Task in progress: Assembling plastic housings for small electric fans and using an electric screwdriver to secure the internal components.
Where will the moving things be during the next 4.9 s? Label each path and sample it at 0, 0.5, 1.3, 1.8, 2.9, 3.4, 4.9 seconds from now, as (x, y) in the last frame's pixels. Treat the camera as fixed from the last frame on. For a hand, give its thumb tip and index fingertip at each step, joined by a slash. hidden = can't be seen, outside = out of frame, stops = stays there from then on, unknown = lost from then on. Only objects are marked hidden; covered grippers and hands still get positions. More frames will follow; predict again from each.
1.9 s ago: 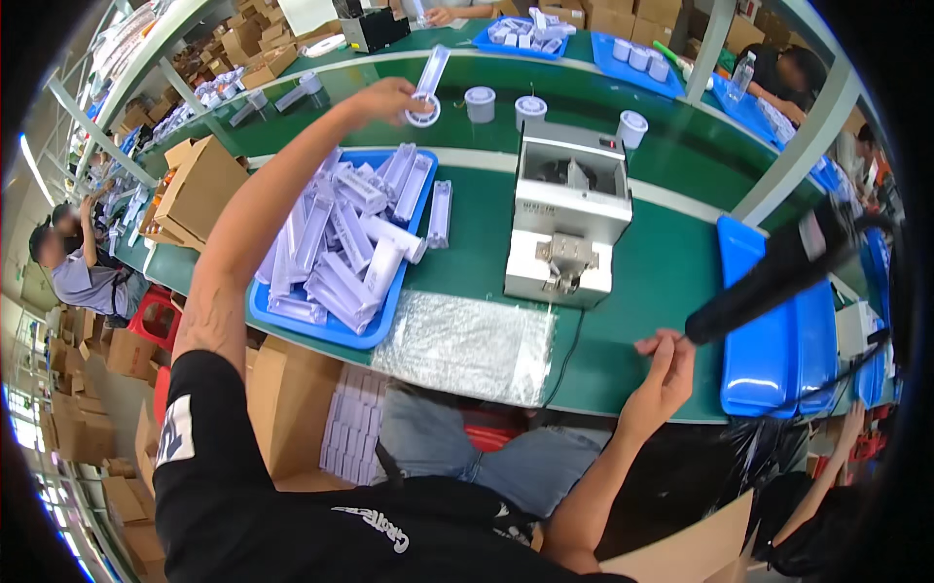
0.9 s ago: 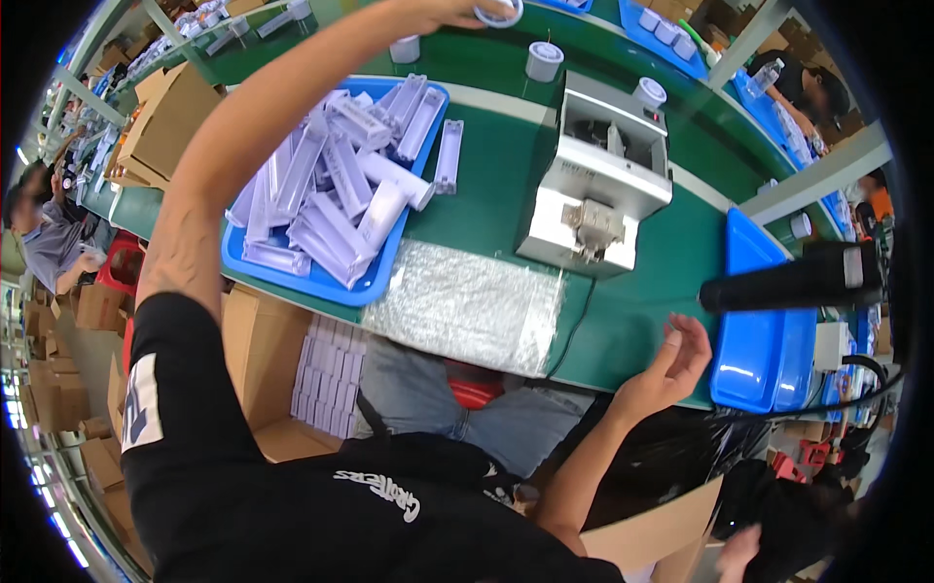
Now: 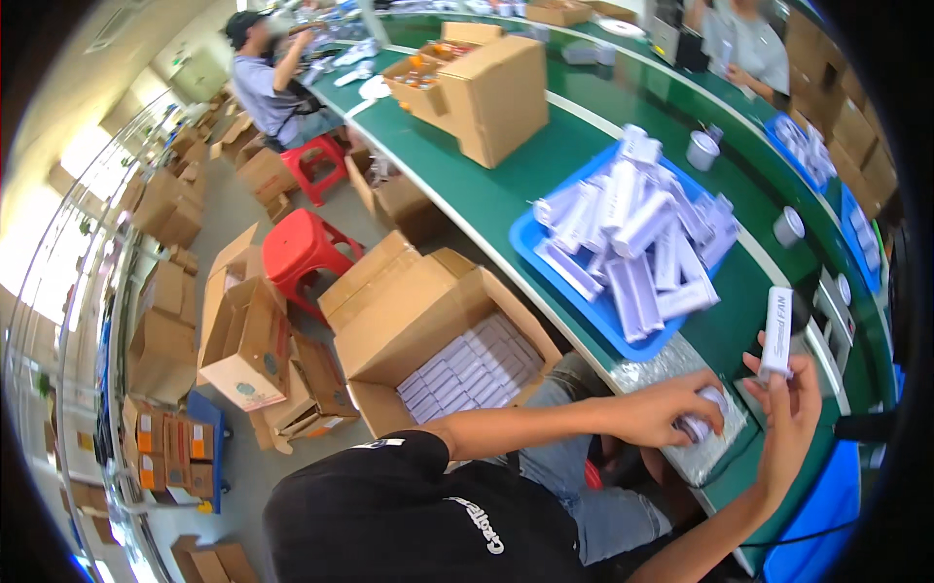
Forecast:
round white fan head: (702, 415) (714, 407) (705, 410) (700, 415) (715, 428) (726, 435) (737, 410)
white Speed FAN handle shell: (776, 334) (754, 449) (735, 413) (728, 420) (743, 446) (679, 403) (674, 322)
left hand: (681, 450)/(711, 440) (708, 420)/(717, 419) (692, 442)/(728, 386) (694, 443)/(725, 402) (703, 458)/(741, 416) (689, 471)/(737, 410) (702, 426)/(723, 345)
right hand: (773, 367)/(771, 357) (755, 447)/(777, 427) (725, 421)/(759, 392) (722, 430)/(748, 398) (739, 459)/(776, 436) (785, 462)/(768, 469) (765, 443)/(771, 437)

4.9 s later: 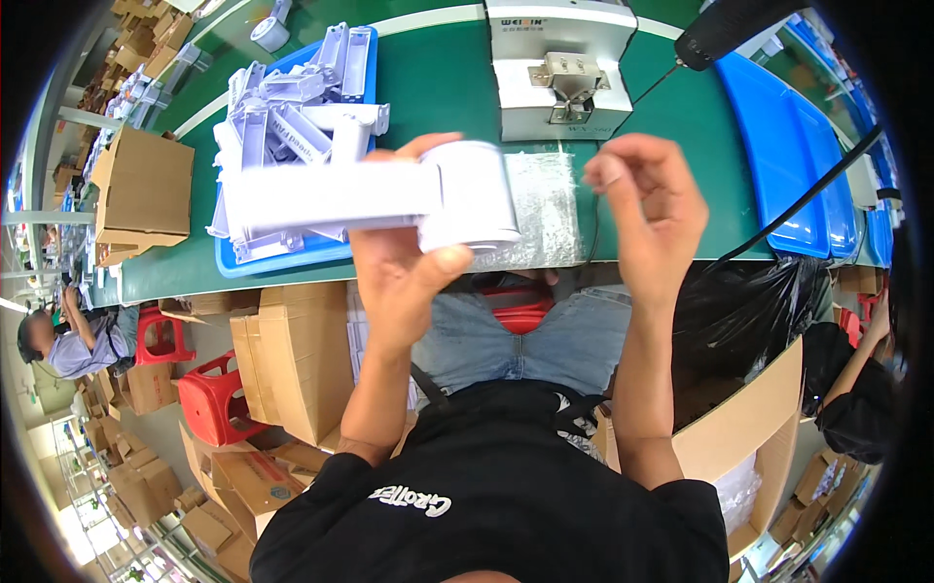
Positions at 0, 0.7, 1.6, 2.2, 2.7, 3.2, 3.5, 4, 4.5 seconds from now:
round white fan head: (470, 195) (475, 205) (535, 191) (523, 192) (532, 196) stops
white Speed FAN handle shell: (333, 197) (457, 179) (532, 151) (529, 149) (552, 147) (560, 148) (556, 150) (535, 149) (547, 144)
black electric screwdriver: (734, 22) outside (786, 26) outside hidden hidden hidden outside hidden
left hand: (462, 249)/(403, 149) (496, 232)/(461, 169) (549, 223)/(531, 160) stops
right hand: (608, 163)/(608, 150) outside unknown

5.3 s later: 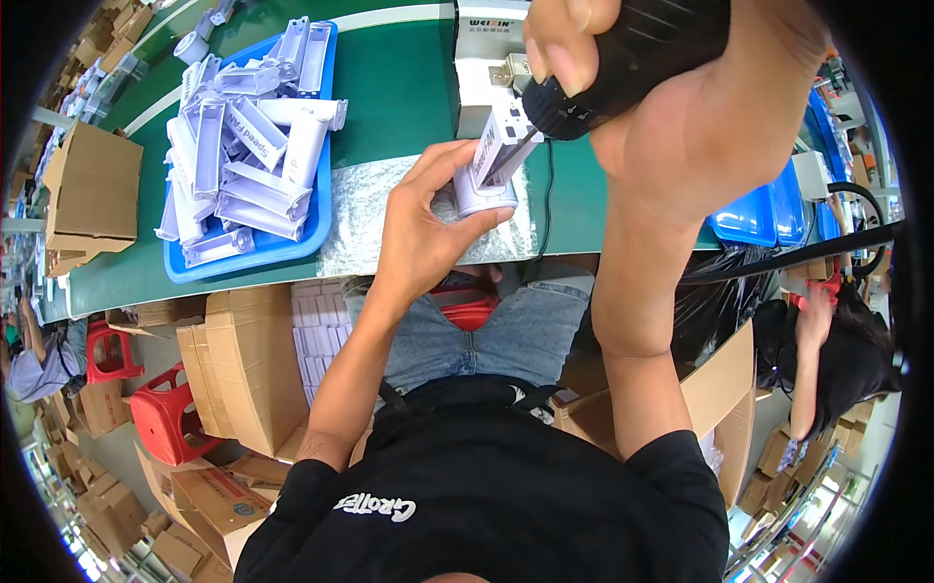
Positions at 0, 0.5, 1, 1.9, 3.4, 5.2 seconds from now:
round white fan head: (483, 192) (485, 190) (480, 190) hidden outside hidden
white Speed FAN handle shell: (502, 144) (500, 142) (489, 142) hidden outside hidden
black electric screwdriver: hidden hidden (604, 11) (634, 54) (806, 134) (778, 70)

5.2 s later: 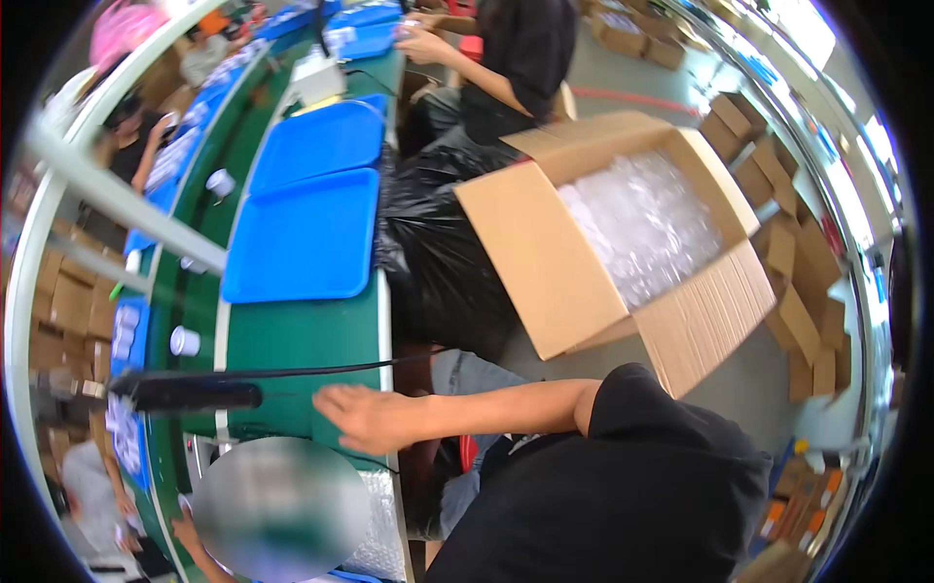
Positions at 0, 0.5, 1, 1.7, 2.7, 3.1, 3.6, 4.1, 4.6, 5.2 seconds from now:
black electric screwdriver: (190, 394) (325, 269) stops
round white fan head: (187, 506) hidden hidden (390, 491) (384, 499) (382, 496) (383, 497) (380, 498) (378, 501) (372, 507)
clear plastic liner sheet: (642, 226) (642, 226) (633, 199) (629, 187) (614, 164) (641, 216) (615, 208) (652, 228) (646, 206) (650, 244)
left hand: (184, 505)/(173, 510) (187, 522)/(179, 519) outside (373, 481)/(367, 487) (369, 484)/(363, 488) (368, 483)/(363, 487) (368, 483)/(363, 488) (366, 485)/(362, 489) (364, 490)/(360, 491) (360, 498)/(355, 493)
right hand: (344, 437)/(321, 399) (610, 192)/(605, 197) (640, 167)/(641, 166) (625, 170)/(626, 166) (619, 133)/(618, 133) (645, 218)/(641, 207) (610, 191)/(609, 193) (661, 222)/(668, 212) (658, 189)/(652, 186) (652, 232)/(658, 247)

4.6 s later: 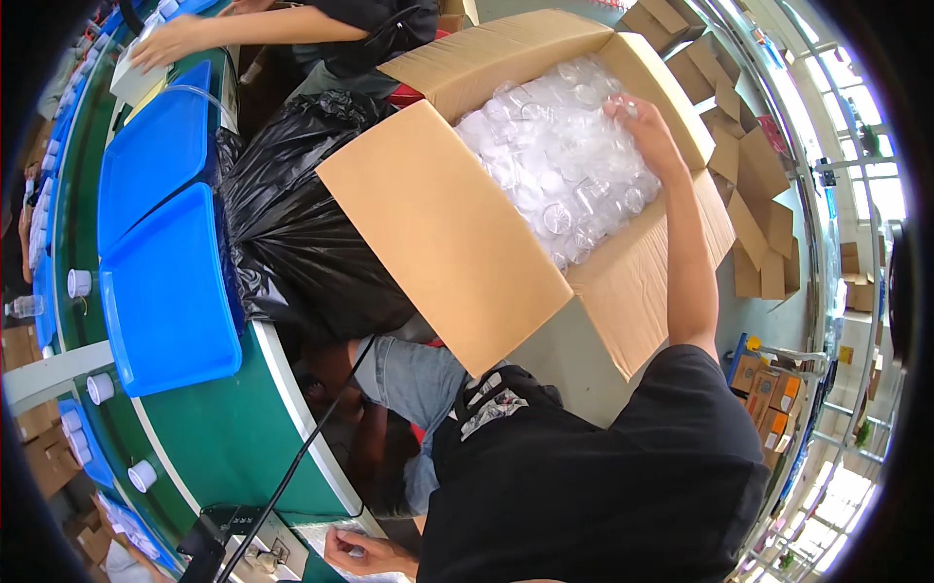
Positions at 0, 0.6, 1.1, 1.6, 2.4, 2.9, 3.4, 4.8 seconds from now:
clear plastic liner sheet: (591, 138) (592, 172) (601, 172) (593, 170) (559, 161) (568, 157) (636, 149) (580, 104)
left hand: (338, 535)/(336, 533) (339, 536)/(333, 530) (337, 536)/(332, 531) (338, 536)/(333, 532) (337, 539)/(333, 534) (337, 530)/(327, 527) (405, 550)/(393, 545) (338, 533)/(334, 532)
right hand: (607, 117)/(598, 111) (594, 160)/(601, 173) (614, 187)/(638, 180) (598, 153)/(599, 148) (531, 145)/(538, 142) (562, 127)/(558, 129) (651, 124)/(653, 124) (580, 63)/(583, 56)

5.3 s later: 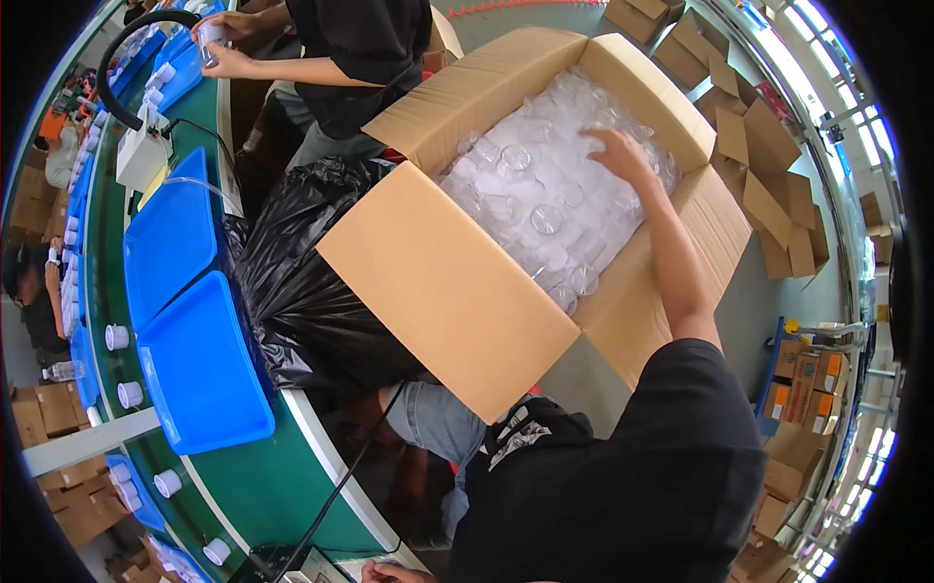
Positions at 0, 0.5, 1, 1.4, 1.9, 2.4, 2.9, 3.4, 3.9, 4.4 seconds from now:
clear plastic liner sheet: (598, 160) (608, 144) (605, 160) (592, 156) (630, 155) (622, 183) (608, 180) (620, 163) (654, 189) (647, 188)
right hand: (590, 152)/(587, 142) (603, 114)/(597, 109) (596, 169)/(591, 153) (604, 123)/(614, 109) (630, 129)/(628, 119) (617, 163)/(612, 157) (588, 174)/(600, 168) (617, 126)/(609, 121) (648, 176)/(643, 160) (635, 162)/(633, 149)

